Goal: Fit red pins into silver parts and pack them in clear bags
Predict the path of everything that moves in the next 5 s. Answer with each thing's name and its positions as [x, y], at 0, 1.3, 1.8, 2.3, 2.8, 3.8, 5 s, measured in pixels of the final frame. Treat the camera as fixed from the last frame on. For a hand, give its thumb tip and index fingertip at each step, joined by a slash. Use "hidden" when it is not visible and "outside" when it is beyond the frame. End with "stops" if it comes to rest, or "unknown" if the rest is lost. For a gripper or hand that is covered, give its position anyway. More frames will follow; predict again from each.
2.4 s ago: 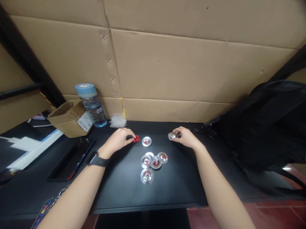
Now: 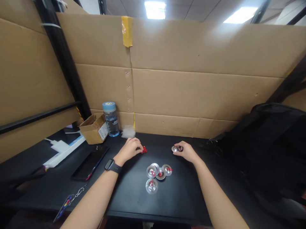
silver metal disc: [155, 167] [154, 158] [153, 150] [153, 152] [170, 142] [177, 150] [176, 149]
red pin: hidden [157, 155] [155, 151] [156, 152] [143, 148] [143, 150] [141, 154]
left hand: [143, 151]/[143, 152] [155, 152]/[156, 154] [153, 151]/[153, 153] [153, 153]/[153, 153] [142, 146]/[141, 148] [144, 153]/[145, 146] [138, 155]/[137, 156]
right hand: [174, 153]/[174, 147] [155, 163]/[157, 158] [155, 157]/[155, 143] [153, 159]/[153, 147] [170, 147]/[170, 140] [176, 152]/[175, 146] [159, 168]/[155, 157]

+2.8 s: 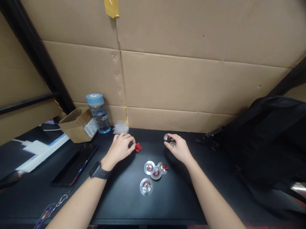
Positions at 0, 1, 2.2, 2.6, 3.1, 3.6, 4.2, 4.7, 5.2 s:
silver metal disc: [167, 138] [173, 145] stops
silver metal disc: [150, 168] [150, 168] [150, 168] [150, 168] [150, 168] [150, 168] [151, 165] [154, 151] [151, 147]
red pin: [149, 168] [149, 168] [149, 168] [149, 168] [149, 168] [149, 168] [151, 165] [155, 150] [152, 148]
left hand: [136, 144]/[134, 145] [138, 150]/[139, 143] [132, 153]/[130, 153] [129, 148]/[129, 150] [134, 150]/[133, 151] [138, 154]/[142, 142] [137, 153]/[140, 143] [147, 149]/[146, 147] [150, 149]/[151, 149]
right hand: [166, 143]/[166, 136] [172, 148]/[171, 141] [154, 167]/[151, 155] [154, 167]/[151, 157] [154, 167]/[151, 158] [152, 167]/[149, 155] [153, 161]/[151, 162] [154, 147]/[157, 150] [152, 151]/[156, 149]

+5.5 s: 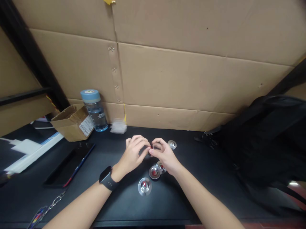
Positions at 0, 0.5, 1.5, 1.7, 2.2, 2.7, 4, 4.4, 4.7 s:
silver metal disc: [151, 148] [169, 140] [172, 144] [172, 144] [172, 144] [172, 144] hidden hidden hidden
silver metal disc: [154, 172] [154, 172] [154, 172] [154, 172] [152, 162] [151, 159] [172, 145] stops
silver metal disc: [162, 167] [162, 167] [162, 167] [162, 167] [162, 167] [162, 167] [162, 167] [159, 165] [150, 153]
red pin: [151, 147] [135, 140] [134, 146] [134, 146] hidden hidden hidden hidden hidden
red pin: [154, 172] [154, 172] [154, 172] [154, 172] [154, 164] [151, 162] [134, 145] hidden hidden
red pin: [164, 168] [164, 168] [164, 168] [164, 168] [164, 168] [164, 168] [164, 168] [161, 164] [151, 153]
left hand: [148, 147]/[149, 148] [134, 143]/[133, 144] [132, 144]/[135, 146] [133, 144]/[135, 145] [143, 152]/[145, 152] [150, 160]/[151, 160] [133, 144]/[134, 144] [142, 152]/[142, 153] [147, 154]/[149, 153]
right hand: [150, 152]/[154, 145] [165, 144]/[167, 140] [170, 148]/[170, 143] [164, 161]/[160, 152] [153, 165]/[152, 166] [152, 161]/[149, 161] [167, 150]/[167, 148] [164, 165]/[163, 166] [154, 155]/[153, 156]

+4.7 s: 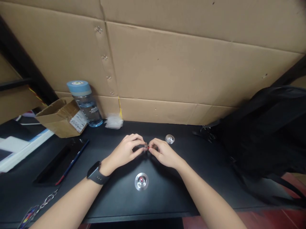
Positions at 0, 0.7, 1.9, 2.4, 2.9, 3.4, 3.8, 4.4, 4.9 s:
silver metal disc: [146, 148] [146, 148] [169, 139] [169, 139] [170, 139] [170, 139] [170, 139] [170, 139] hidden
silver metal disc: [142, 182] [142, 182] [142, 182] [143, 179] [144, 152] [143, 151] [146, 144] [145, 141] [151, 135]
red pin: [148, 148] [144, 148] [133, 144] hidden hidden hidden hidden hidden hidden
red pin: [142, 179] [142, 179] [142, 179] [143, 173] [142, 150] [144, 148] [147, 140] [147, 139] [142, 140]
left hand: [144, 149]/[146, 148] [141, 147]/[142, 148] [134, 147]/[136, 146] [145, 178]/[146, 176] [143, 148]/[144, 150] [144, 146]/[144, 147] [138, 137]/[139, 139] [143, 142]/[145, 142] [138, 142]/[138, 142]
right hand: [151, 150]/[150, 151] [147, 151]/[148, 143] [169, 142]/[167, 137] [169, 142]/[167, 138] [166, 141]/[166, 136] [143, 157]/[145, 150] [146, 150]/[148, 141] [145, 148]/[148, 138] [151, 141]/[157, 132]

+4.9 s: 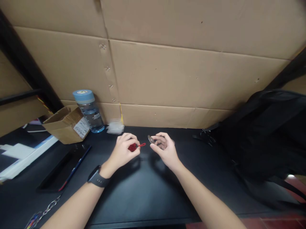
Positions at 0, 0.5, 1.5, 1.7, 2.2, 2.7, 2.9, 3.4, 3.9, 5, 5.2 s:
silver metal disc: [151, 139] [170, 139] [170, 141] stops
red pin: [142, 145] [131, 145] [132, 145] [132, 145] hidden hidden hidden hidden hidden hidden hidden
left hand: [139, 147]/[139, 147] [129, 145]/[128, 145] [131, 143]/[131, 143] [131, 143]/[132, 143] [130, 142]/[131, 141] [120, 181]/[122, 165] [122, 187]/[123, 168] [121, 187]/[123, 168] [122, 185]/[123, 164] [131, 149]/[130, 148] [131, 148]/[130, 148]
right hand: [151, 146]/[157, 137] [170, 143]/[170, 137] [170, 147]/[168, 138] [170, 146]/[169, 137] [169, 147]/[168, 140] [175, 177]/[174, 163] [174, 187]/[173, 170] [173, 184]/[173, 168] [172, 187]/[171, 168] [170, 145]/[167, 139] [169, 145]/[168, 138]

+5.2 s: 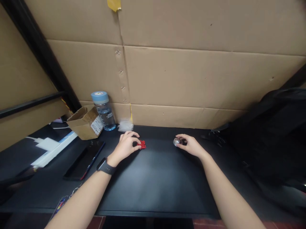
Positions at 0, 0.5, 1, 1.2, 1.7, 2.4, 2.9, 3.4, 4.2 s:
silver metal disc: [177, 141] [177, 142] [177, 140] [176, 139] [165, 144] [157, 145] [154, 147] [156, 151] [165, 160]
red pin: [142, 146] [142, 146] [155, 156] [155, 158] [155, 158] [154, 146] [156, 147] [154, 151] [166, 158]
left hand: [141, 146]/[140, 145] [141, 145]/[140, 146] [154, 157]/[152, 158] [155, 158]/[154, 156] [156, 156]/[154, 158] [152, 145]/[153, 146] [152, 146]/[154, 147] [153, 145]/[154, 142] [139, 142]/[141, 140]
right hand: [177, 144]/[175, 137] [178, 144]/[175, 138] [178, 144]/[176, 138] [176, 143]/[174, 138] [166, 150]/[164, 144] [157, 153]/[158, 143] [154, 152]/[157, 147] [158, 149]/[158, 151] [176, 146]/[174, 142]

